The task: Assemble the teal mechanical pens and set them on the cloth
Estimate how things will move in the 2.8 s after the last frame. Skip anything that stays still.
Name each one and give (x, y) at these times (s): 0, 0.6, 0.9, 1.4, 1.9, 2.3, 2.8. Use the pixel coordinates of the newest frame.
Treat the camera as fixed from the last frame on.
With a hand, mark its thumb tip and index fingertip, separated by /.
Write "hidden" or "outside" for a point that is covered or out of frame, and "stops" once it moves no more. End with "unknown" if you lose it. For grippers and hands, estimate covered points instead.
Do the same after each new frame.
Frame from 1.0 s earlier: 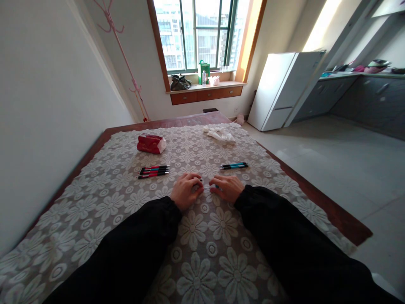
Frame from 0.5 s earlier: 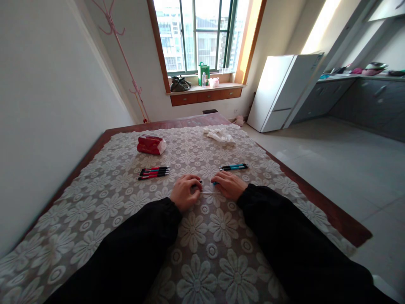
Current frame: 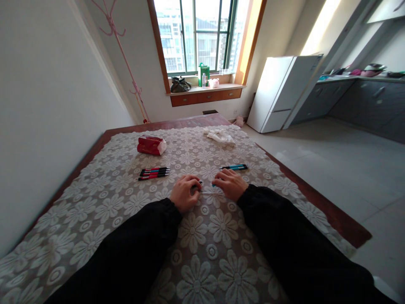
right hand: (217, 184)/(212, 185) (219, 182)/(215, 182) (213, 188)/(211, 187) (218, 184)/(213, 186) (211, 193)/(208, 189) (211, 192)/(208, 188) (214, 183)/(212, 184)

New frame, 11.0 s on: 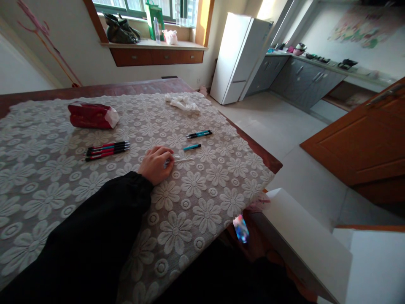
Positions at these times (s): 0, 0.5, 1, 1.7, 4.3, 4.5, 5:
right hand: (238, 240)/(242, 225) (240, 234)/(240, 223) (242, 231)/(241, 225) (243, 232)/(243, 225) (240, 231)/(243, 230) (241, 233)/(242, 227) (240, 235)/(240, 224)

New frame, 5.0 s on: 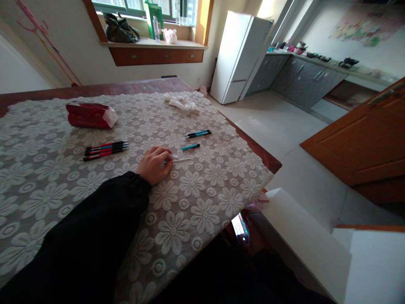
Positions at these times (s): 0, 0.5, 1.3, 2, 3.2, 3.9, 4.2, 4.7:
black pen grip with silver tip: (165, 162) (165, 163) (161, 158) (161, 154) (161, 153) (160, 151) (161, 154) (166, 153)
thin white pen refill: (182, 160) (182, 160) (182, 160) (176, 162) hidden (173, 150) stops
left hand: (170, 161)/(171, 163) (166, 162)/(171, 162) (161, 163)/(168, 158) (162, 154)/(166, 152) (165, 159)/(165, 159) (163, 153)/(165, 146) (163, 154)/(165, 154) (167, 155)/(170, 154)
right hand: (239, 234)/(239, 223) (253, 218)/(251, 217) (180, 151)/(177, 152) (175, 160)/(176, 159) (177, 151)/(177, 154) (176, 151)/(175, 153) (176, 151)/(176, 153) (173, 153)/(172, 155)

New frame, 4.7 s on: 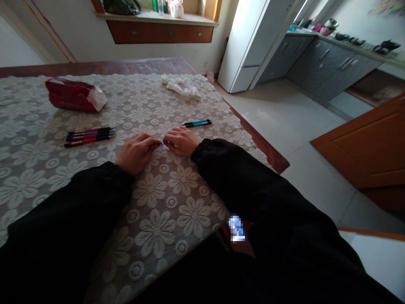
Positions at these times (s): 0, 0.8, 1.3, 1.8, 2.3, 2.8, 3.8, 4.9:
black pen grip with silver tip: (156, 144) (152, 144) stops
right hand: (165, 144)/(165, 146) (165, 142)/(169, 141) (167, 140)/(170, 137) (167, 150)/(168, 145) (172, 131)/(169, 133) (165, 136)/(169, 135) (165, 139)/(169, 138) (187, 136)/(184, 137)

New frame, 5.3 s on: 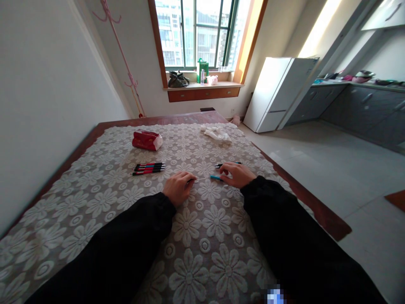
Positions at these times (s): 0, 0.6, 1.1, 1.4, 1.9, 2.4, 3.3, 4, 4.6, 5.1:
teal pen barrel: (216, 177) (229, 181) (222, 175) (220, 177) (219, 180) (219, 179) (219, 173) (210, 179) (209, 180) (205, 185)
left hand: (192, 181)/(196, 181) (193, 182)/(196, 181) (194, 181)/(197, 183) (194, 182)/(197, 183) (193, 181)/(197, 182) (192, 183)/(205, 177) (188, 184)/(207, 176) (186, 185)/(206, 177) (191, 184)/(205, 178) (199, 187)/(198, 186)
right hand: (221, 178)/(220, 176) (227, 186)/(225, 182) (211, 178)/(210, 176) (208, 178)/(209, 177) (207, 179)/(209, 178) (208, 178)/(211, 177) (215, 176)/(214, 174) (211, 180)/(208, 179) (209, 182)/(207, 181) (206, 187)/(202, 185)

